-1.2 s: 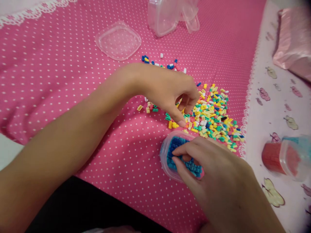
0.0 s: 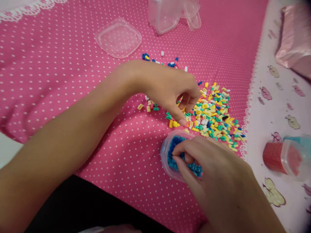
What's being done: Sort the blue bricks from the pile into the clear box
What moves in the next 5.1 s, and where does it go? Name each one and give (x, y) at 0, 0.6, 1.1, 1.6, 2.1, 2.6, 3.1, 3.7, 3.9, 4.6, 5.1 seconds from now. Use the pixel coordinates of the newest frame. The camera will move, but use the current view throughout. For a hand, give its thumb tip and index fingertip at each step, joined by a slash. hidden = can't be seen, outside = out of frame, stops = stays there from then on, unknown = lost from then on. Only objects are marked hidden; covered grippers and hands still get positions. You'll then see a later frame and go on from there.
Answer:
clear plastic box with blue bricks: (181, 157) (181, 157) (181, 157) (181, 157) (184, 157) (185, 147) (191, 142) (191, 150) stops
small dark blue brick: hidden hidden hidden hidden hidden hidden hidden hidden hidden (193, 113) (203, 117)
left hand: (183, 122)/(181, 115) (188, 119)/(182, 112) (187, 108)/(185, 109) (187, 107)/(185, 109) (186, 108)/(183, 109) (186, 108)/(183, 109) (184, 109)/(182, 110) (185, 110)/(182, 112) (187, 109)/(182, 111) (184, 119)/(182, 115) (197, 119)/(189, 116)
right hand: (182, 154)/(178, 163) (210, 141)/(205, 139) (253, 103)/(242, 97) (180, 177)/(181, 135) (182, 170)/(182, 135) (180, 161)/(181, 126) (181, 162)/(192, 111) (215, 139)/(221, 103) (224, 112)/(214, 107) (200, 113)/(192, 116) (207, 119)/(204, 116)

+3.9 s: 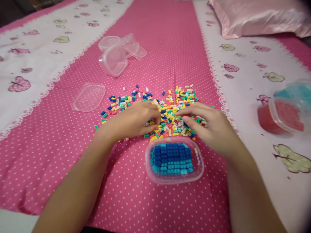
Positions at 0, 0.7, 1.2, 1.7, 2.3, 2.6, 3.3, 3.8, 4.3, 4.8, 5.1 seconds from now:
small dark blue brick: hidden (166, 125) (165, 130) (169, 142) (164, 168) (164, 168) (163, 168) hidden hidden hidden hidden
left hand: (158, 125)/(156, 128) (162, 133)/(159, 130) (166, 132)/(161, 131) (168, 142)/(165, 144) (161, 151)/(161, 144) (162, 152)/(161, 145) (161, 131)/(161, 133) (161, 119)/(162, 116) (161, 117)/(159, 115) (159, 114)/(159, 115) (159, 114)/(159, 115)
right hand: (183, 116)/(174, 115) (171, 123)/(166, 128) (170, 130)/(166, 130) (174, 142)/(171, 145) (167, 159)/(169, 170) (166, 160)/(169, 169) (168, 159)/(169, 169) (181, 116)/(175, 118) (191, 121)/(184, 122) (192, 124)/(190, 126) (190, 127)/(184, 124)

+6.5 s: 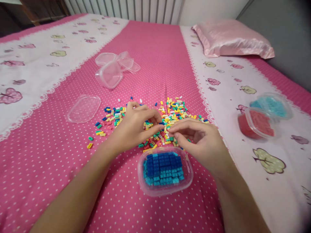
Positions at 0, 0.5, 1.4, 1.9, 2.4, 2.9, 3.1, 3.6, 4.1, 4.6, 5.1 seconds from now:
small dark blue brick: (171, 135) (165, 178) (165, 176) (164, 176) (164, 176) (163, 175) (162, 175) hidden hidden hidden hidden
small dark blue brick: (161, 124) (160, 121) (159, 122) (159, 122) (159, 122) (159, 122) (159, 122) (167, 149) (169, 153) (170, 175) (173, 174)
left hand: (164, 127)/(160, 125) (161, 124)/(157, 123) (160, 125)/(157, 124) (160, 125)/(157, 125) (160, 125)/(157, 125) (160, 126)/(157, 125) (160, 125)/(157, 125) (169, 154)/(166, 153) (171, 154)/(165, 157) (167, 147)/(164, 147) (164, 143)/(162, 146)
right hand: (174, 134)/(167, 130) (173, 174)/(160, 179) (174, 172)/(165, 176) (171, 173)/(167, 176) (170, 172)/(167, 179) (170, 172)/(166, 175) (169, 171)/(166, 177) (172, 150)/(170, 149) (172, 153)/(170, 157) (180, 169)/(173, 177) (181, 171)/(175, 175)

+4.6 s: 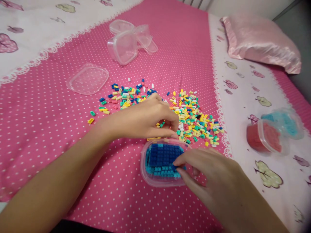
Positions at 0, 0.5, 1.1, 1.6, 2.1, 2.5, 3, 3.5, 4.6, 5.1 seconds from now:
small dark blue brick: hidden hidden hidden hidden hidden hidden (183, 122) (188, 127) (190, 127) (184, 166)
left hand: (178, 137)/(174, 138) (175, 133)/(171, 136) (174, 133)/(170, 135) (176, 133)/(170, 135) (171, 121)/(166, 124) (164, 124)/(164, 123) (165, 126)/(164, 124) (165, 126)/(164, 124) (173, 127)/(172, 127) (173, 126)/(171, 127)
right hand: (187, 163)/(177, 170) (184, 166)/(177, 168) (180, 165)/(176, 167) (180, 164)/(177, 168) (202, 126)/(197, 125) (191, 128)/(187, 122) (183, 128)/(182, 119) (185, 130)/(185, 127) (191, 129)/(185, 125) (194, 167)/(187, 171)

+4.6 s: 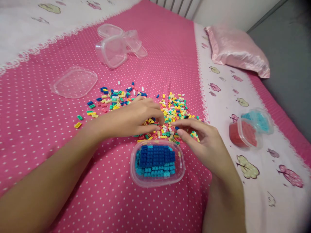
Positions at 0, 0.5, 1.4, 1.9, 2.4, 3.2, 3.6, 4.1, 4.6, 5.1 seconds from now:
small dark blue brick: (177, 128) (171, 166) (170, 168) (169, 167) (169, 168) (168, 165) (168, 166) (168, 165) (169, 165) hidden
left hand: (162, 129)/(161, 129) (161, 128)/(160, 130) (159, 125)/(159, 129) (159, 125)/(158, 128) (159, 125)/(158, 129) (159, 127)/(158, 131) (159, 127)/(159, 131) (159, 126)/(158, 131) (158, 126)/(158, 131) (155, 120)/(158, 130)
right hand: (178, 130)/(172, 127) (181, 166)/(174, 171) (177, 168)/(169, 170) (173, 166)/(169, 166) (173, 165)/(169, 168) (172, 161)/(170, 164) (170, 160)/(168, 167) (171, 161)/(170, 166) (171, 157)/(171, 168) (168, 145)/(169, 148)

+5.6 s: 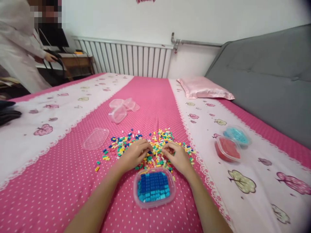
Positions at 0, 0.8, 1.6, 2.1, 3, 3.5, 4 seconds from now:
left hand: (149, 150)/(153, 154) (139, 162)/(142, 160) (137, 162)/(137, 167) (140, 173)/(142, 172) (142, 167)/(143, 166) stops
right hand: (163, 149)/(163, 152) (159, 156)/(156, 155) (155, 165)/(157, 165) (169, 170)/(167, 164) (179, 167)/(173, 161) (176, 169)/(170, 167) (171, 171)/(168, 170)

